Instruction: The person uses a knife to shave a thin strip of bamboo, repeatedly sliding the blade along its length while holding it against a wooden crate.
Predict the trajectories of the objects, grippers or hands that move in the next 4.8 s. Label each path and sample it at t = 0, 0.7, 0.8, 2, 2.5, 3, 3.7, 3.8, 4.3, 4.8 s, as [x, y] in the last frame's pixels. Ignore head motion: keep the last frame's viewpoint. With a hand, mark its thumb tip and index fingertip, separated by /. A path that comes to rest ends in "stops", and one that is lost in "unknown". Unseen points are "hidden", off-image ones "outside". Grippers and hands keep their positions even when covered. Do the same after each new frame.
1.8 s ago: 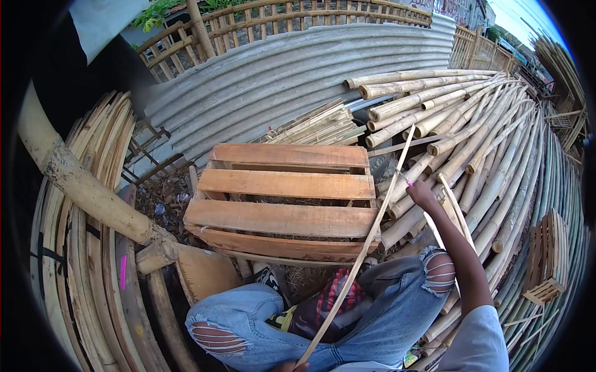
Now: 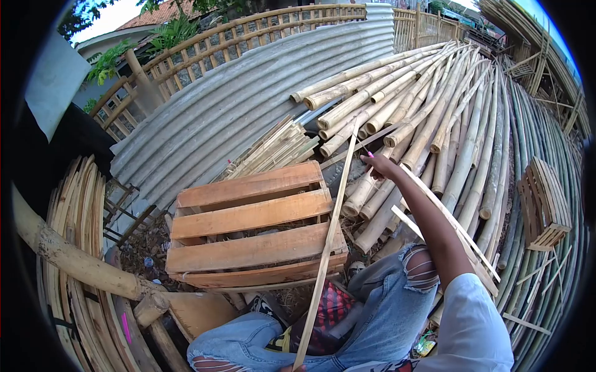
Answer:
long thin bamboo strip: hidden [322, 186] [320, 191] [389, 128] [415, 141] [413, 155] [430, 180] [429, 184] [418, 188] [428, 169]
knife with pink handle: hidden [412, 110] [412, 103] [425, 145] [407, 185] [399, 188] [398, 213] [396, 218] [406, 204] [427, 173]

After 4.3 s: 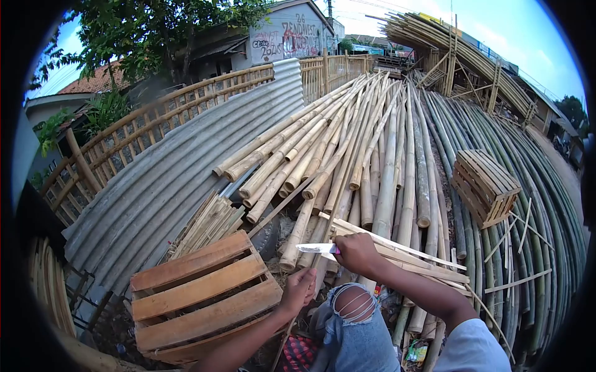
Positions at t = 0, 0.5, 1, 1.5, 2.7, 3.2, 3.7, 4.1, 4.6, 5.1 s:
long thin bamboo strip: [327, 232] [332, 214] [322, 205] [321, 209] [337, 221] [340, 216] [334, 222] [318, 224] [333, 223] [342, 218]
knife with pink handle: [323, 248] [333, 218] [343, 155] [323, 217] [370, 146] [372, 140] [382, 186] [332, 197] [370, 138] [382, 120]
left hand: [313, 269]/[310, 284] [311, 271]/[311, 286] [300, 266]/[304, 283] [298, 269]/[301, 285] [316, 278]/[313, 291] [317, 279]/[315, 293] [315, 276]/[314, 290] [306, 275]/[302, 288] [315, 279]/[311, 294] [319, 283]/[318, 294]
right hand: [337, 246]/[344, 242] [346, 217]/[353, 217] [360, 155]/[366, 159] [336, 211]/[342, 210] [373, 158]/[377, 163] [380, 149]/[385, 153] [376, 187]/[382, 196] [348, 199]/[354, 201] [370, 157]/[375, 163] [381, 137]/[387, 145]

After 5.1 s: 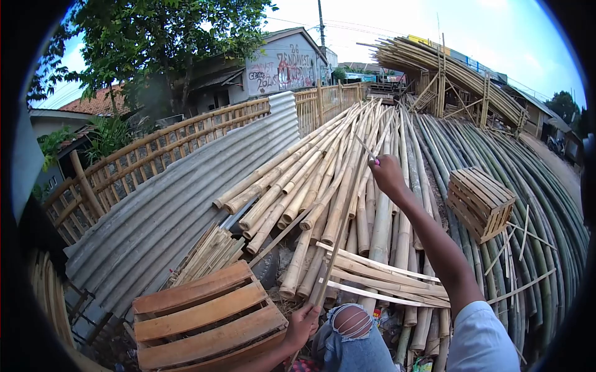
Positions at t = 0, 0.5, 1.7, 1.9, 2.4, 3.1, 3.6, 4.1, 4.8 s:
long thin bamboo strip: [336, 246] [334, 249] [223, 246] [226, 242] [248, 237] [284, 254] [286, 258] [300, 278] [308, 286]
knife with pink handle: [370, 153] [376, 147] [271, 291] [271, 292] [276, 291] [310, 261] [299, 268] [310, 305] [318, 272]
left hand: [316, 306]/[316, 316] [311, 303]/[310, 316] [218, 227]/[228, 243] [216, 219]/[231, 237] [239, 217]/[251, 233] [286, 289]/[280, 274] [297, 303]/[299, 298] [311, 309]/[314, 308] [322, 314]/[320, 312]
right hand: [369, 169]/[375, 176] [381, 157]/[386, 163] [258, 314]/[277, 309] [254, 315]/[273, 307] [259, 310]/[279, 306] [287, 277]/[304, 280] [297, 281]/[305, 282] [319, 307]/[326, 304] [324, 278]/[332, 279]

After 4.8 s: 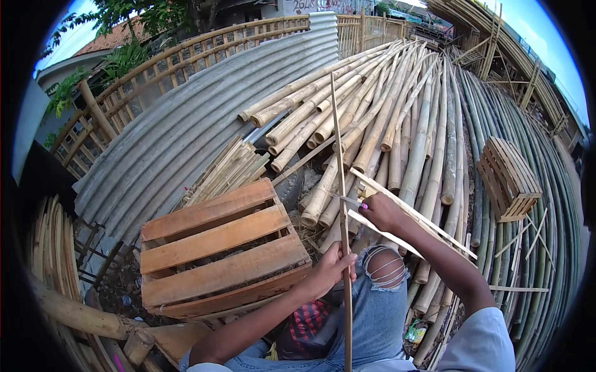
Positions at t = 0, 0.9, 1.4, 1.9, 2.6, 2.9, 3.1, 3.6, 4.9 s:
long thin bamboo strip: [344, 219] [350, 214] [319, 190] [350, 180] [336, 193] [319, 165] [313, 122] [354, 84] [255, 195]
knife with pink handle: [354, 203] [361, 192] [338, 195] [389, 80] [358, 170] [364, 146] [374, 129] [378, 55] [287, 186]
left hand: [355, 256]/[352, 252] [359, 258]/[357, 254] [324, 229]/[324, 225] [335, 261]/[335, 254] [312, 237]/[315, 233] [270, 191]/[265, 180] [277, 193]/[273, 192] [322, 234]/[307, 205] [270, 272]/[272, 280]
right hand: [360, 212]/[368, 214] [367, 206]/[376, 209] [345, 202]/[353, 203] [389, 89]/[396, 99] [371, 164]/[360, 151] [378, 150]/[374, 144] [379, 137]/[377, 134] [365, 53]/[355, 60] [283, 196]/[297, 209]

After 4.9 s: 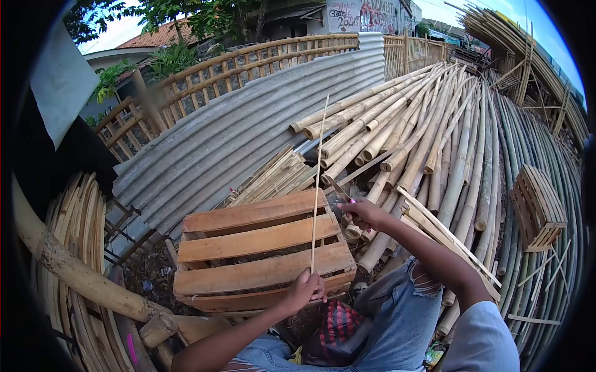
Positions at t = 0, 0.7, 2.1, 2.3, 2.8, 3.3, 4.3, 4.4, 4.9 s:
long thin bamboo strip: [316, 200] [319, 210] [316, 210] [323, 210] [318, 205] stops
knife with pink handle: [345, 195] [328, 242] [312, 269] [326, 228] [316, 239] [312, 262] [316, 258] stops
left hand: [320, 273]/[320, 281] [330, 270]/[324, 274] [314, 275]/[311, 278] [319, 279]/[316, 281] [311, 270]/[307, 273] [316, 271]/[316, 274] stops
right hand: [340, 204]/[352, 217] [331, 252]/[340, 251] [323, 270]/[333, 270] [333, 238]/[342, 240] [324, 252]/[332, 255] [322, 272]/[327, 274] [326, 271]/[327, 271] [326, 271]/[327, 271] [324, 267]/[332, 268]

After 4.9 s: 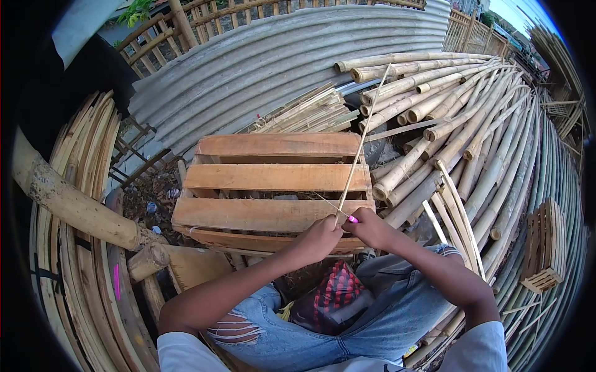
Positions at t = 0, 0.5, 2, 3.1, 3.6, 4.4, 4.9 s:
knife with pink handle: [342, 212] [344, 209] [345, 208] [343, 202] [383, 169] [339, 204] [335, 204]
left hand: [339, 225]/[333, 230] [341, 223]/[336, 228] [342, 223]/[336, 229] [334, 230]/[327, 228] [343, 238]/[335, 237] [337, 226]/[330, 228] [342, 224]/[336, 231]
right hand: [347, 226]/[354, 230] [349, 223]/[356, 225] [350, 220]/[358, 224] [352, 213]/[359, 218] [380, 184]/[383, 186] [346, 215]/[355, 217] [346, 209]/[351, 217]

